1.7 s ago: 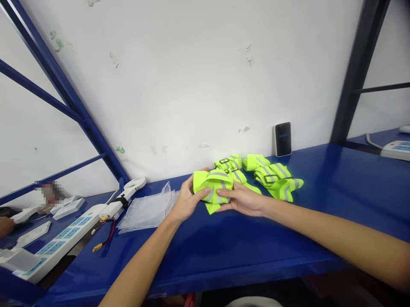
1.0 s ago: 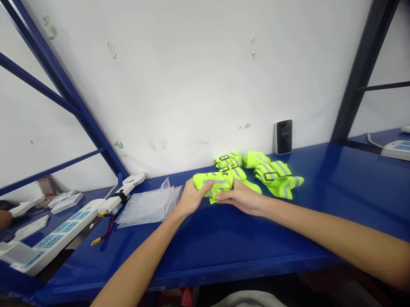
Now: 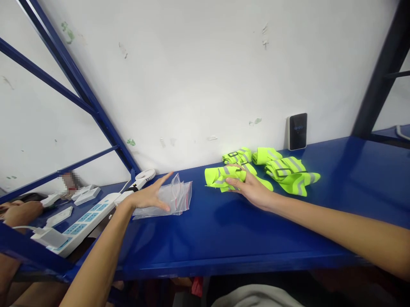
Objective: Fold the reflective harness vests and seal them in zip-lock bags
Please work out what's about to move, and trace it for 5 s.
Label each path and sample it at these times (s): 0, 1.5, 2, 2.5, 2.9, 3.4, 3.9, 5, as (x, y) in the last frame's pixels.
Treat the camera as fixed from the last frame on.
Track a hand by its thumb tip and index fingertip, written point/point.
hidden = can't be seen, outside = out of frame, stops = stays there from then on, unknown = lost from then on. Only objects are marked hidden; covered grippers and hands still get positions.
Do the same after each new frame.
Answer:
neon yellow reflective harness vest: (224, 177) (222, 186) (225, 180) (227, 181) (226, 187) (227, 181) (228, 172) (225, 167)
clear zip-lock bag: (163, 197) (188, 196) (198, 191) (209, 188) (210, 190) (215, 187) (219, 175) (217, 171)
left hand: (168, 206)/(174, 172) (214, 203)/(212, 177) (218, 201)/(219, 171) (223, 191)/(221, 174) (222, 197)/(224, 178) (226, 194)/(229, 177) (231, 185)/(230, 170) (228, 180)/(225, 160)
right hand: (227, 180)/(223, 169) (239, 192)/(219, 183) (232, 186)/(222, 173) (226, 188)/(221, 173) (227, 199)/(219, 179) (227, 189)/(224, 172) (234, 177)/(225, 164) (233, 174)/(231, 164)

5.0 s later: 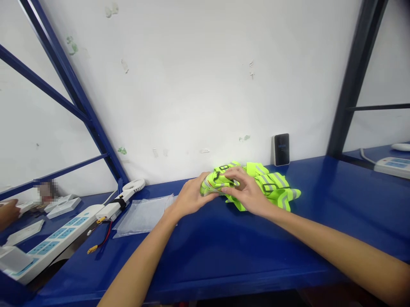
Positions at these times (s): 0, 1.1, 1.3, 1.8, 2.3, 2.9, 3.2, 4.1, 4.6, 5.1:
neon yellow reflective harness vest: (216, 182) (204, 191) (189, 200) (209, 205) (217, 221) (224, 232) (228, 236) (229, 235) (230, 235) (220, 226)
clear zip-lock bag: (208, 186) (200, 194) (200, 203) (209, 201) (217, 215) (224, 228) (228, 232) (229, 232) (230, 233) (220, 220)
left hand: (218, 194)/(216, 174) (212, 197)/(211, 186) (213, 201)/(219, 201) (201, 177)/(199, 178) unknown
right hand: (223, 189)/(221, 179) (220, 209)/(210, 194) (222, 213)/(214, 211) (226, 181)/(219, 168) (226, 183)/(225, 187) (225, 195)/(225, 198) (227, 201)/(229, 205) (224, 196)/(228, 200) (227, 199)/(232, 201) (229, 193)/(238, 195)

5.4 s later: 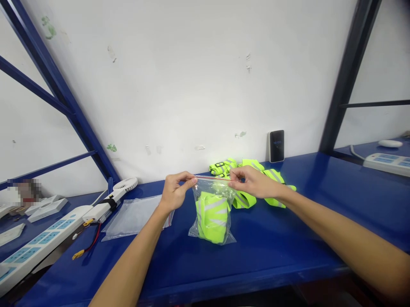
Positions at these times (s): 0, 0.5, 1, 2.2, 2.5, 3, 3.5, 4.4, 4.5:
neon yellow reflective harness vest: (213, 217) (211, 215) (211, 214) (200, 189) (174, 169) (160, 181) stops
clear zip-lock bag: (213, 211) (211, 208) (211, 207) (202, 183) (174, 168) (162, 181) stops
neon yellow reflective harness vest: (240, 195) (240, 195) (240, 195) (240, 195) (240, 195) (232, 196) (223, 224) (222, 221) (221, 226)
left hand: (197, 180)/(197, 184) (195, 179)/(196, 182) (199, 181)/(198, 168) (210, 183)/(195, 153) (172, 174)/(184, 157) (184, 189)/(198, 190) (213, 212)/(220, 204) (209, 201)/(212, 179) (206, 200)/(212, 183)
right hand: (228, 184)/(239, 186) (227, 183)/(241, 186) (226, 182)/(242, 186) (232, 167)/(231, 177) (228, 175)/(231, 174) (227, 189)/(220, 183) (229, 219)/(217, 204) (221, 183)/(218, 171) (220, 184)/(215, 177)

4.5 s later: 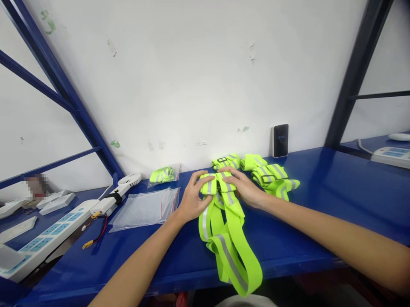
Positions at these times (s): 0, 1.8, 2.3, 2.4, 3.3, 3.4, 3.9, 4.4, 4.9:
neon yellow reflective harness vest: (224, 217) (229, 229) (225, 231) stops
left hand: (209, 193)/(215, 177) (210, 184)/(208, 179) (205, 178)/(207, 176) (204, 178)/(206, 175) (210, 187)/(215, 187) (209, 185)/(215, 184) (206, 181)/(214, 183) (210, 186)/(212, 180) (214, 183)/(213, 175)

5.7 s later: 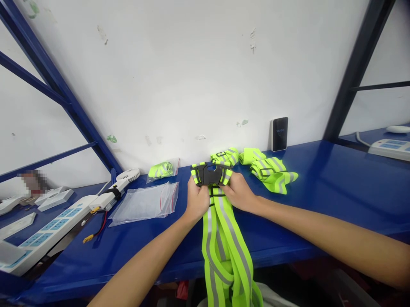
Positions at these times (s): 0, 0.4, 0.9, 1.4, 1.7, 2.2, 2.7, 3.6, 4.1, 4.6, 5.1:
neon yellow reflective harness vest: (222, 223) (223, 223) (221, 224) (221, 221) (221, 222) (220, 222) (222, 222) (222, 217) (232, 217) (228, 216) (227, 221)
left hand: (208, 178)/(210, 168) (206, 180)/(208, 170) (201, 178)/(203, 169) (206, 180)/(210, 174) (210, 182)/(213, 175) (213, 179)/(213, 172) (213, 177)/(209, 170) (213, 178)/(212, 170) (216, 179)/(217, 172) (207, 172)/(206, 169) (202, 169)/(211, 168)
right hand: (220, 182)/(212, 182) (217, 180)/(207, 176) (210, 187)/(205, 186) (211, 183)/(205, 175) (215, 183)/(208, 176) (211, 182)/(207, 174) (219, 175)/(211, 170) (219, 175)/(217, 156) (221, 174)/(218, 161) (221, 175)/(218, 158) (222, 176)/(215, 157)

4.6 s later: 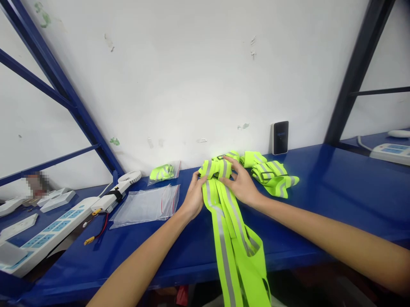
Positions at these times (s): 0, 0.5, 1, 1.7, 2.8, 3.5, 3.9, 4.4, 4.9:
neon yellow reflective harness vest: (229, 219) (229, 225) (227, 221) (227, 221) (215, 216) (224, 223) (222, 217) (222, 208) (219, 203)
left hand: (209, 175)/(207, 172) (204, 172)/(213, 171) (205, 177)/(202, 171) (209, 177)/(209, 172) (206, 178)/(204, 168) (209, 179)/(202, 175) (218, 187)/(203, 168) (228, 194)/(215, 172) (229, 199)/(215, 172)
right hand: (222, 178)/(220, 161) (224, 179)/(217, 160) (216, 182)/(215, 184) (225, 182)/(216, 169) (219, 180)/(213, 168) (223, 177)/(218, 173) (220, 187)/(218, 166) (225, 185)/(218, 170) (223, 183)/(227, 151)

